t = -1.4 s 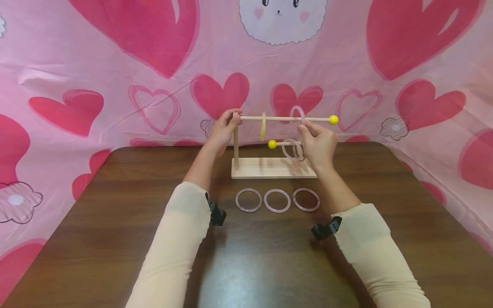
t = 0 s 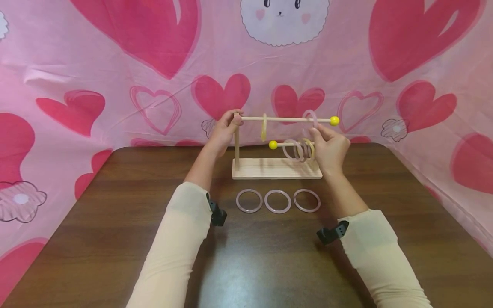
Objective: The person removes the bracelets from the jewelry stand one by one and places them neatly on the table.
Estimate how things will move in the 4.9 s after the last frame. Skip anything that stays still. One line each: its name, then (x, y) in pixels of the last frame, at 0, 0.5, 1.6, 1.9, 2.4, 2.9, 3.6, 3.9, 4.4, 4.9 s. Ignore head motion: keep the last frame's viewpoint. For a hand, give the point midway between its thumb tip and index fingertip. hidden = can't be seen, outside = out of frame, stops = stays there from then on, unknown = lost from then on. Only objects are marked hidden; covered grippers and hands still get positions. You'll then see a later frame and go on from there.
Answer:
translucent pink bracelet: (310, 123) (314, 126) (321, 125) (322, 126) (325, 127) (329, 127) (334, 124) (336, 124) (339, 126) (341, 128)
right hand: (315, 124) (321, 126) (328, 126) (329, 127) (332, 127) (336, 127) (341, 124) (342, 124) (347, 125) (350, 128)

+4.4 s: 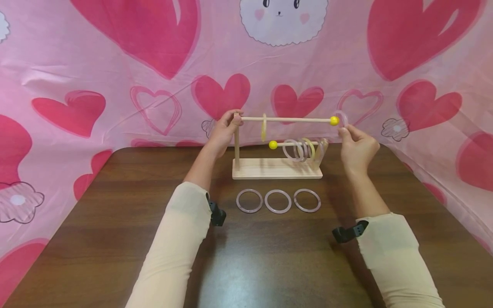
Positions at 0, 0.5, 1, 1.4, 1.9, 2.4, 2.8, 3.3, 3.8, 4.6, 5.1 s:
translucent pink bracelet: (339, 125) (340, 128) (343, 136) (343, 142) (340, 145) (337, 150) (339, 154) (340, 163) (340, 175) (340, 187) (339, 194)
right hand: (347, 124) (350, 127) (355, 136) (355, 140) (353, 144) (349, 151) (351, 154) (353, 161) (353, 174) (354, 184) (354, 190)

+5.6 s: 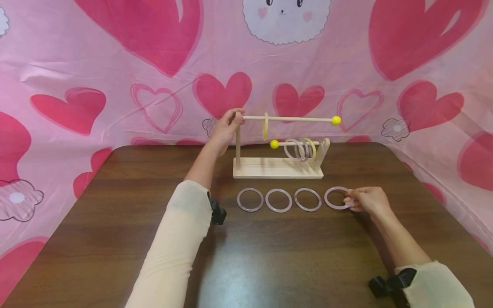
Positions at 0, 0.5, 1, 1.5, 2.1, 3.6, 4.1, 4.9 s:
right hand: (352, 194) (351, 197) (350, 198) (351, 198) (349, 193) (306, 156) (289, 137) (264, 128)

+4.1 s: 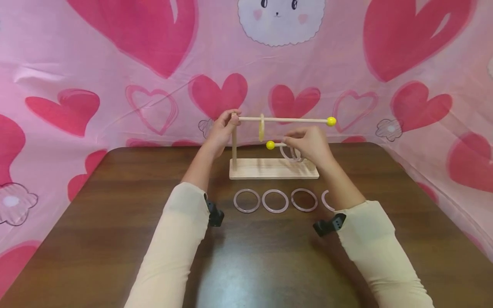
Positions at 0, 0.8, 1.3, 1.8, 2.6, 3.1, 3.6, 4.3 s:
yellow bracelet: (262, 127) (262, 127) (263, 127) (268, 124) (285, 120) (290, 117) (297, 117) (304, 118)
right hand: (284, 138) (260, 128) (260, 129) (265, 125) (284, 122) (290, 119) (298, 118) (306, 118)

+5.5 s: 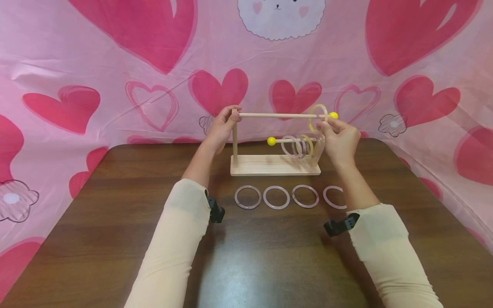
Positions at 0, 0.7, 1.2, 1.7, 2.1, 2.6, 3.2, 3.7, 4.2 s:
yellow bracelet: (318, 119) (325, 121) (328, 121) (330, 121) (331, 122) (336, 123) (344, 127) (343, 136) (343, 142)
right hand: (325, 117) (333, 120) (335, 120) (338, 119) (341, 121) (345, 124) (352, 129) (353, 137) (355, 144)

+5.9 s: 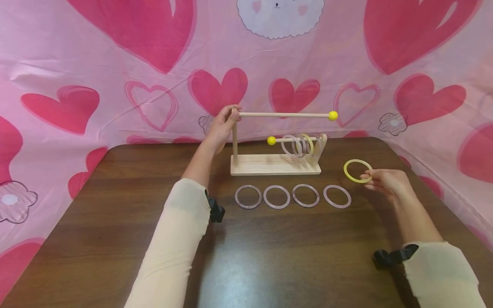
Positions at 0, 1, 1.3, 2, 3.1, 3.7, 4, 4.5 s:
yellow bracelet: (358, 171) (365, 190) (365, 193) (365, 195) stops
right hand: (371, 173) (378, 190) (379, 192) (380, 194) (378, 184) (334, 146) (310, 141) (303, 146)

